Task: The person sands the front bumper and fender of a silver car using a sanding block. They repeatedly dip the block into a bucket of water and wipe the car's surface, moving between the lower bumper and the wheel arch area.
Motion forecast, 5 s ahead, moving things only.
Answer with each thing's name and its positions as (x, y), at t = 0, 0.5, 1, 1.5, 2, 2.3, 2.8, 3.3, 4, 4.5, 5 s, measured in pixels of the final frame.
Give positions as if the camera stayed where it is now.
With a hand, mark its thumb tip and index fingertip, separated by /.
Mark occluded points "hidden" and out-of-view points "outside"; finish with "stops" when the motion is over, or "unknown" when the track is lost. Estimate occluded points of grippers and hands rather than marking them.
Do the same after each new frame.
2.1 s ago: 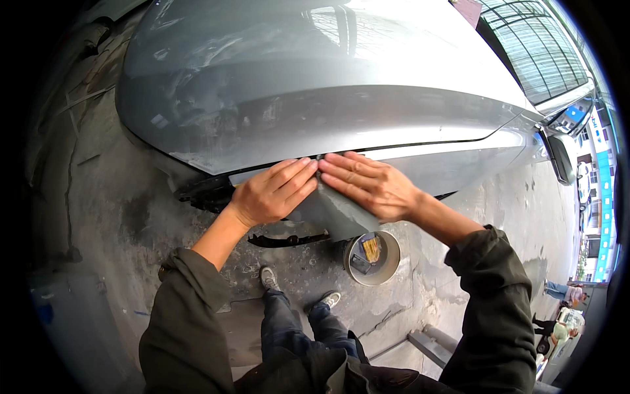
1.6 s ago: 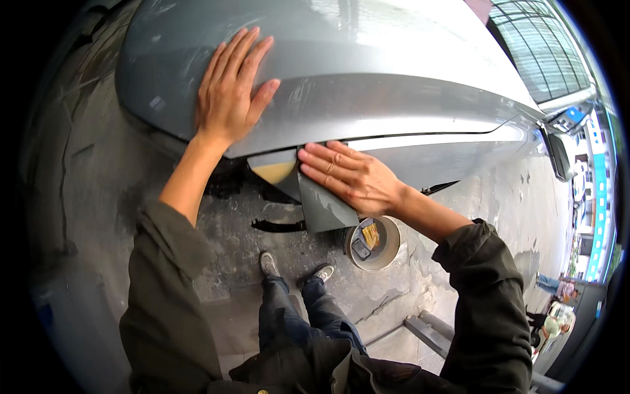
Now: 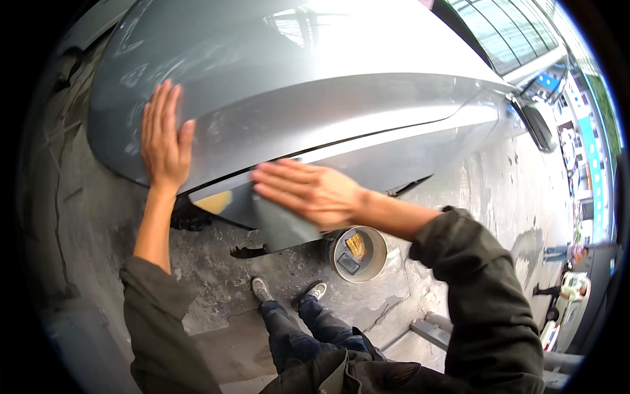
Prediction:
dark gray sandpaper sheet: (285, 209) (428, 163) (419, 162) (392, 170) (446, 149) (410, 157) (417, 155) (384, 174) (328, 176) (330, 159) (356, 155)
left hand: (190, 118)/(179, 85) (267, 79)/(263, 48) (260, 79)/(257, 50) (254, 79)/(250, 50) (250, 81)/(251, 52) (251, 79)/(248, 49) (253, 81)/(248, 51) (255, 81)/(251, 51) (252, 80)/(250, 51) (245, 74)/(245, 45) (239, 74)/(238, 44)
right hand: (301, 203)/(267, 180) (421, 166)/(421, 132) (425, 163)/(418, 134) (406, 165)/(396, 139) (443, 151)/(445, 128) (424, 156)/(422, 128) (421, 158)/(424, 130) (393, 165)/(387, 137) (332, 178)/(365, 152) (336, 167)/(368, 134) (357, 170)/(388, 136)

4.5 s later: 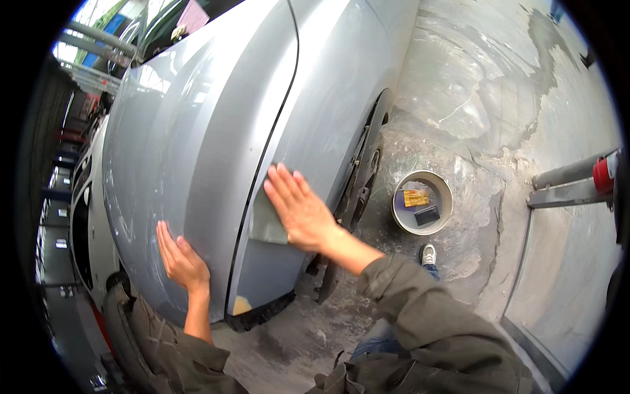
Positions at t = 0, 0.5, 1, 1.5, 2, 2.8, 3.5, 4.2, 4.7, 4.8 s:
dark gray sandpaper sheet: (273, 212) (287, 186) (305, 156) (332, 92) (325, 51) (323, 116) (368, 71) (447, 219) (415, 211) (415, 212)
left hand: (177, 238)/(162, 223) (175, 242)/(160, 226) (172, 241)/(158, 225) (172, 243)/(158, 227) (178, 241)/(163, 225) (174, 248)/(159, 232) (187, 239)/(167, 226) (263, 200)/(247, 168) unknown
right hand: (289, 206)/(272, 167) (306, 188)/(287, 145) (321, 153)/(327, 110) (320, 99)/(355, 68) (315, 69)/(341, 38) (319, 119)/(327, 78) (351, 68)/(379, 65) (443, 218)/(440, 212) (412, 212)/(412, 212) (412, 211)/(410, 212)

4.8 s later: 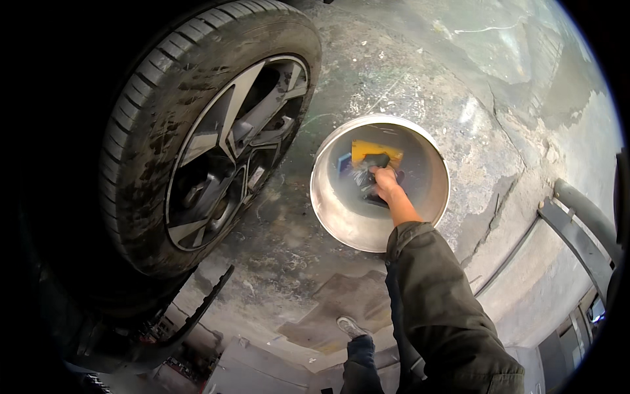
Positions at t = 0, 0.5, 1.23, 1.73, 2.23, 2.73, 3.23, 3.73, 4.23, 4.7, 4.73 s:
dark gray sandpaper sheet: (374, 167) (354, 219) (430, 139) (341, 173) (364, 174) hidden hidden hidden hidden hidden hidden
right hand: (368, 166)/(366, 164) (368, 184)/(347, 180) (417, 131)/(406, 114) (355, 165)/(355, 161) (369, 152)/(357, 162) unknown

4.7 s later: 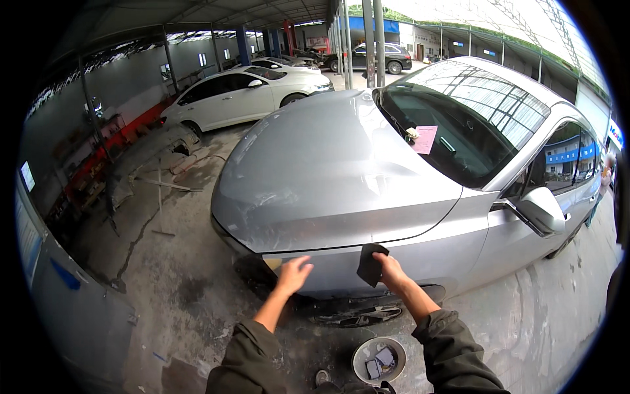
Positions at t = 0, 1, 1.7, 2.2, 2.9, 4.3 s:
dark gray sandpaper sheet: (372, 264) (365, 276) (342, 263) (350, 284) (352, 275) (276, 275)
left hand: (309, 267)/(305, 257) (350, 258)/(353, 262) (323, 268)/(325, 268) (334, 293)/(337, 293) (309, 316)/(313, 316) (277, 336)/(283, 335)
right hand: (372, 254)/(366, 257) (369, 270)/(369, 274) (368, 268)/(360, 264) (345, 288)/(342, 285) (356, 274)/(342, 261) (284, 278)/(270, 260)

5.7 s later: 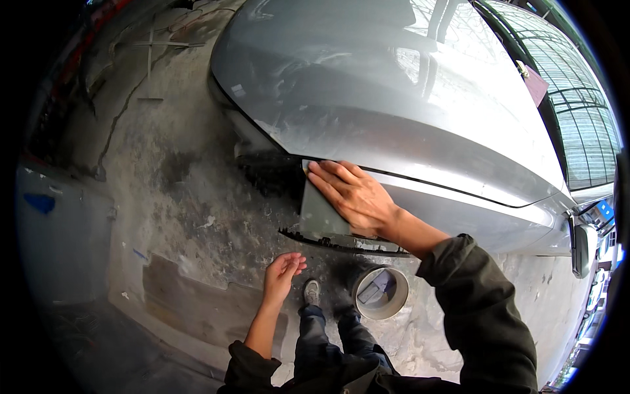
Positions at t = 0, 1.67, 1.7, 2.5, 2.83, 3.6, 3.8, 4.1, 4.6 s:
dark gray sandpaper sheet: (325, 200) (483, 232) (489, 233) (505, 218) (532, 215) (478, 213) (525, 207) (478, 214) (500, 219)
left hand: (295, 259)/(299, 255) (431, 215)/(448, 209) (435, 215)/(453, 208) (437, 205)/(462, 194) (448, 209)/(473, 197) (470, 197)/(494, 192) (473, 198)/(495, 194) (477, 189)/(496, 188) (475, 196)/(495, 190)
right hand: (337, 210)/(317, 169) (484, 234)/(488, 206) (490, 235)/(493, 207) (497, 220)/(523, 212) (520, 208)/(539, 217) (475, 214)/(501, 209) (514, 203)/(531, 209) (475, 217)/(501, 209) (490, 223)/(511, 222)

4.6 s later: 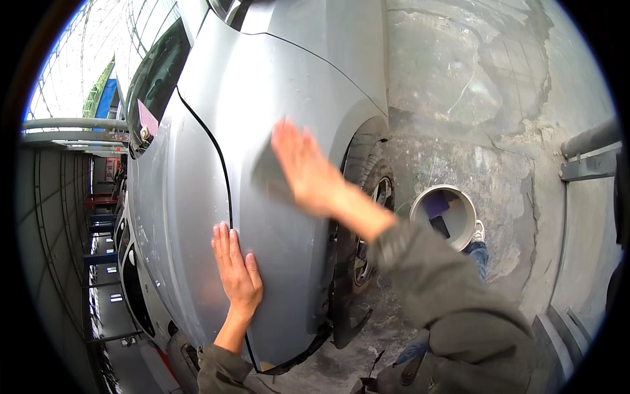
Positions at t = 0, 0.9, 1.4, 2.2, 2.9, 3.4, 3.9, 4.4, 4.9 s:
dark gray sandpaper sheet: (277, 169) (307, 223) (314, 173) (330, 134) (304, 263) (304, 240) (304, 178) (335, 115) (337, 127)
right hand: (288, 183)/(278, 142) (284, 226)/(322, 197) (298, 184)/(328, 159) (314, 132)/(339, 134) (286, 274)/(315, 238) (288, 257)/(314, 215) (285, 197)/(319, 161) (315, 115)/(341, 113) (319, 122)/(340, 132)

